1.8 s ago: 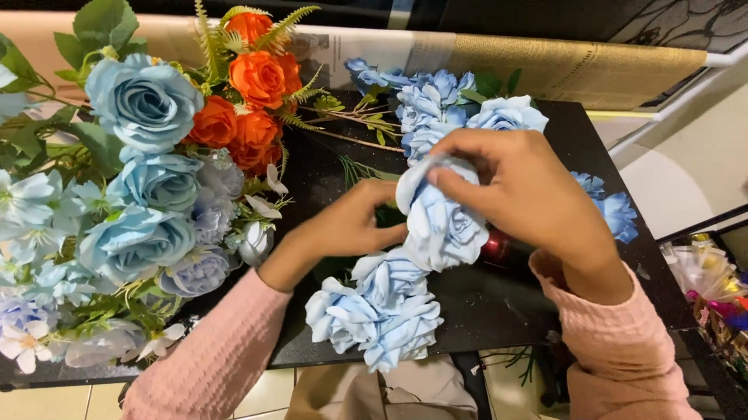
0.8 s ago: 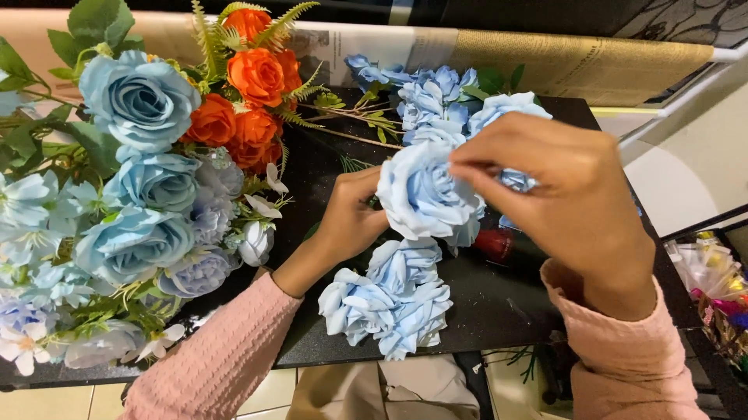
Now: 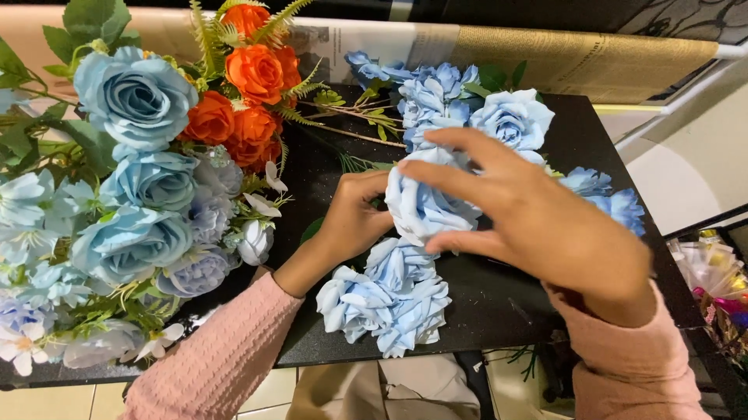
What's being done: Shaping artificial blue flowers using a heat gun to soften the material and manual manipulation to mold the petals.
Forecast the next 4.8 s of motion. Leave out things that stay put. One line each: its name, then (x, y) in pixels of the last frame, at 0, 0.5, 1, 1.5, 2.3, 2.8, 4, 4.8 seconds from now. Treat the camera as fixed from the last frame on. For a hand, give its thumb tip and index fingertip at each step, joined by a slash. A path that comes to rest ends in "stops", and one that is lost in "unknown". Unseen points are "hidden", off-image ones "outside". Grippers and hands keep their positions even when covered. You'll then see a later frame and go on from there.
light blue artificial rose: (430, 196) (427, 185) (433, 194) (435, 196) (444, 206) (440, 188) (435, 183) (430, 185)
left hand: (424, 210)/(419, 199) (421, 208)/(418, 156) (417, 197)/(428, 172) (419, 212)/(425, 203) (415, 201)/(420, 212) (413, 207)/(415, 158) (406, 194)/(417, 173) (404, 194)/(410, 185)
right hand: (433, 246)/(403, 168) (436, 236)/(430, 114) (458, 212)/(411, 178) (439, 271)/(383, 168) (427, 220)/(413, 194) (418, 250)/(395, 141) (465, 180)/(444, 160) (420, 248)/(368, 159)

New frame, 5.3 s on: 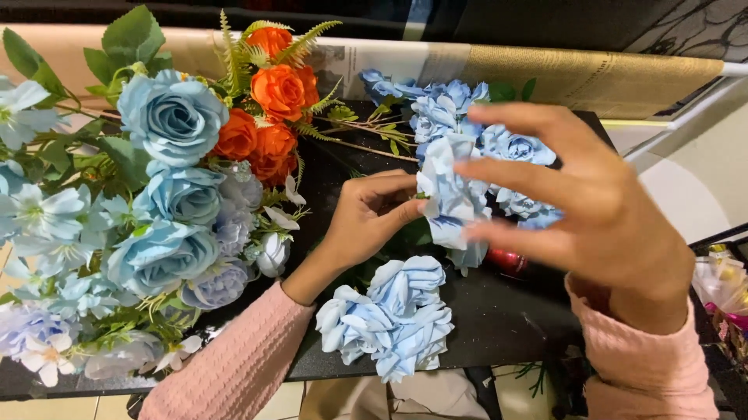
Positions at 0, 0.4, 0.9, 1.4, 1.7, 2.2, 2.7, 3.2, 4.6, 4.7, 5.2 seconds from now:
light blue artificial rose: (453, 192) (462, 201) (454, 202) (456, 191) (450, 194) (444, 203) (444, 202) (443, 198) (436, 196) stops
left hand: (429, 205)/(438, 188) (436, 212)/(442, 205) (434, 215)/(440, 195) (430, 211)/(437, 186) (422, 208)/(430, 183) (417, 217)/(425, 188) (411, 218)/(423, 187) (413, 214)/(423, 184) (409, 212)/(419, 184) stops
right hand: (465, 245)/(451, 173) (463, 229)/(430, 206) (452, 286)/(426, 174) (471, 215)/(450, 189) (477, 233)/(471, 161) (467, 223)/(456, 200) (464, 217)/(451, 200) (470, 210)/(458, 201) (459, 215)/(447, 198) (462, 210)/(452, 198) (453, 215)/(440, 190)

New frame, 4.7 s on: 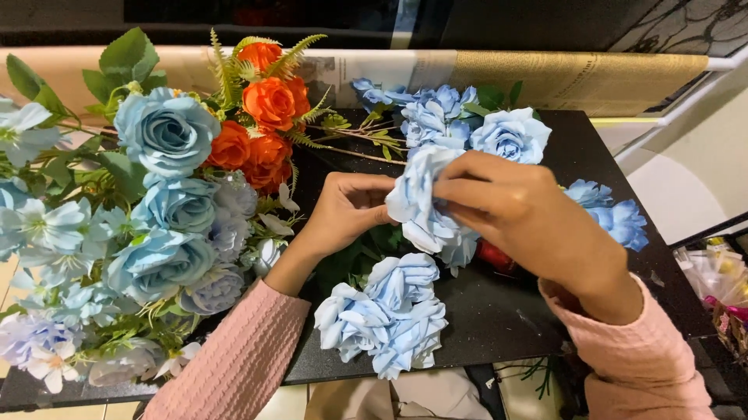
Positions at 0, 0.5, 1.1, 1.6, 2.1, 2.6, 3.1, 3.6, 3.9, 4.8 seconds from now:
light blue artificial rose: (425, 198) (423, 195) (424, 191) (425, 198) (421, 199) (418, 194) (422, 198) (409, 204) (415, 212) (442, 207)
left hand: (400, 213)/(408, 186) (398, 210)/(406, 184) (397, 208)/(404, 179) (399, 211)/(406, 184) (401, 212)/(408, 183) (401, 209)/(406, 182) (398, 212)/(406, 181) (399, 213)/(407, 186) (401, 206)/(411, 195) (414, 208)/(420, 201)
right hand: (447, 209)/(437, 197) (438, 214)/(424, 190) (442, 192)/(443, 176) (445, 190)/(437, 174) (442, 204)/(435, 196) (435, 208)/(421, 194) (436, 218)/(435, 196) (449, 221)/(434, 196) (425, 274)/(380, 191) (477, 213)/(458, 193)

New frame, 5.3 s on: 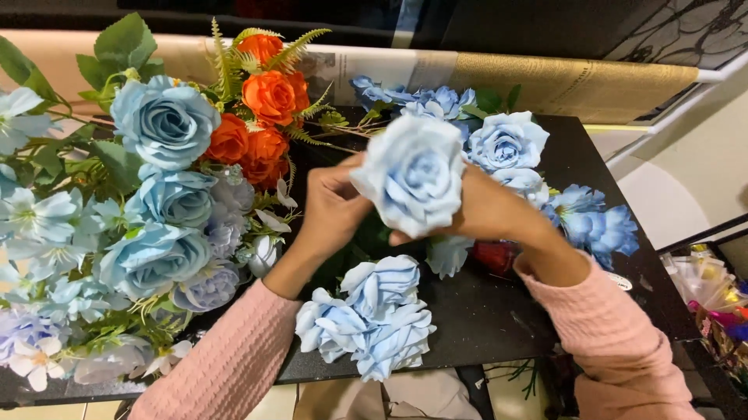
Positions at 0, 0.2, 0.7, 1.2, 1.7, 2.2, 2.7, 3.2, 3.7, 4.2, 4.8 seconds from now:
light blue artificial rose: (411, 173) (416, 185) (435, 187) (443, 188) (403, 163) (423, 190) (431, 200) (415, 185) (433, 218) (400, 164) (431, 186)
left hand: (394, 187)/(393, 180) (402, 197)/(401, 188) (412, 197)/(412, 201) (412, 201)/(416, 199) (386, 187)/(392, 177) (410, 196)/(415, 195) (411, 201)/(416, 199) (402, 197)/(394, 206) (418, 206)/(420, 205) (386, 181)/(389, 193) (407, 200)/(408, 194)
right hand: (398, 245)/(390, 135) (364, 238)/(369, 140) (393, 211)/(420, 150) (410, 195)/(446, 154) (471, 145)/(468, 63) (388, 209)/(396, 146) (491, 197)/(530, 133) (392, 224)/(382, 166) (440, 193)/(462, 169) (395, 222)/(378, 173) (390, 216)/(405, 153)

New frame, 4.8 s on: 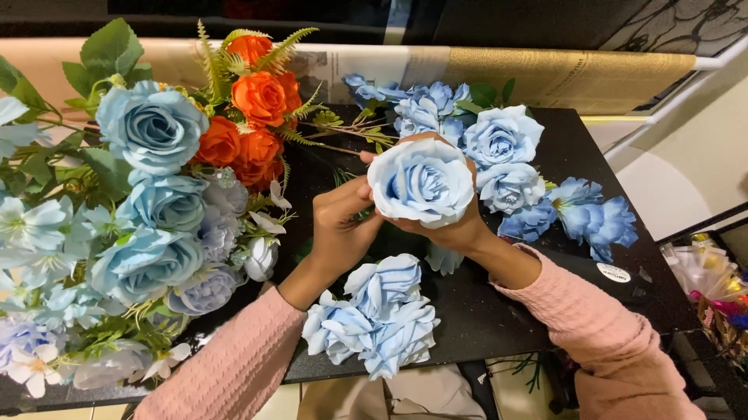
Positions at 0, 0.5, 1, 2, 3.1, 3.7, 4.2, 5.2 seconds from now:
light blue artificial rose: (421, 183) (433, 173) (427, 191) (427, 188) (404, 190) (422, 202) (396, 177) (416, 201)
left hand: (398, 198)/(398, 192) (400, 195)/(407, 191) (397, 199)/(402, 193) (394, 206)/(398, 199) (385, 206)/(385, 208) (396, 203)/(407, 195) (369, 199)/(376, 197) (390, 205)/(405, 199)
right hand: (380, 214)/(393, 151) (395, 183)/(420, 142) (455, 136)/(463, 137) (396, 204)/(404, 147) (380, 213)/(382, 129) (402, 188)/(435, 143) (379, 195)/(372, 121) (429, 216)/(426, 182)

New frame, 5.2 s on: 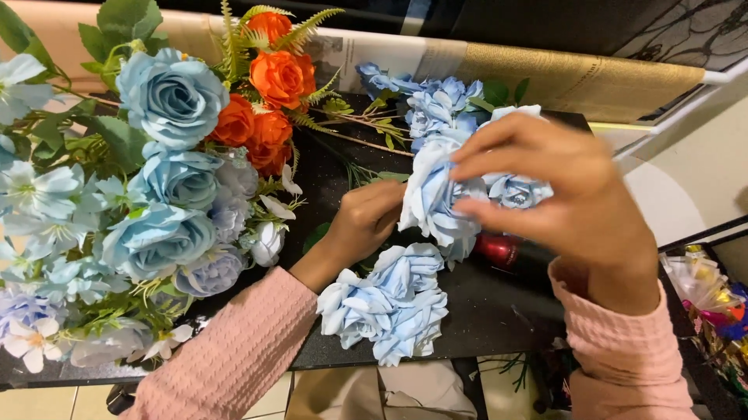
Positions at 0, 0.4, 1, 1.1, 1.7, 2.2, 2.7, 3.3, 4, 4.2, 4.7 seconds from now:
light blue artificial rose: (439, 194) (446, 193) (443, 189) (444, 198) (482, 192) (478, 275) stops
light blue artificial rose: (406, 270) (406, 270) (406, 270) (406, 270) (406, 270) (424, 268) (399, 185) (426, 191) (430, 194) (410, 179) (429, 199)
left hand: (406, 197)/(422, 192) (403, 198)/(417, 199) (402, 196)/(419, 198) (397, 197)/(419, 200) (418, 196)/(430, 157) (409, 253)/(418, 248) (398, 193)/(403, 180) (412, 195)/(410, 194) (412, 201)/(412, 187) (400, 190)/(389, 193) (406, 195)/(406, 191)
right hand: (456, 209)/(456, 174) (474, 172)/(471, 167) (456, 203)/(448, 180) (456, 201)/(445, 183) (482, 196)/(463, 158) (512, 227)/(490, 184) (501, 188)/(475, 183) (401, 216)/(392, 160) (478, 151)/(486, 145) (453, 227)/(452, 70) (432, 181)/(430, 171)

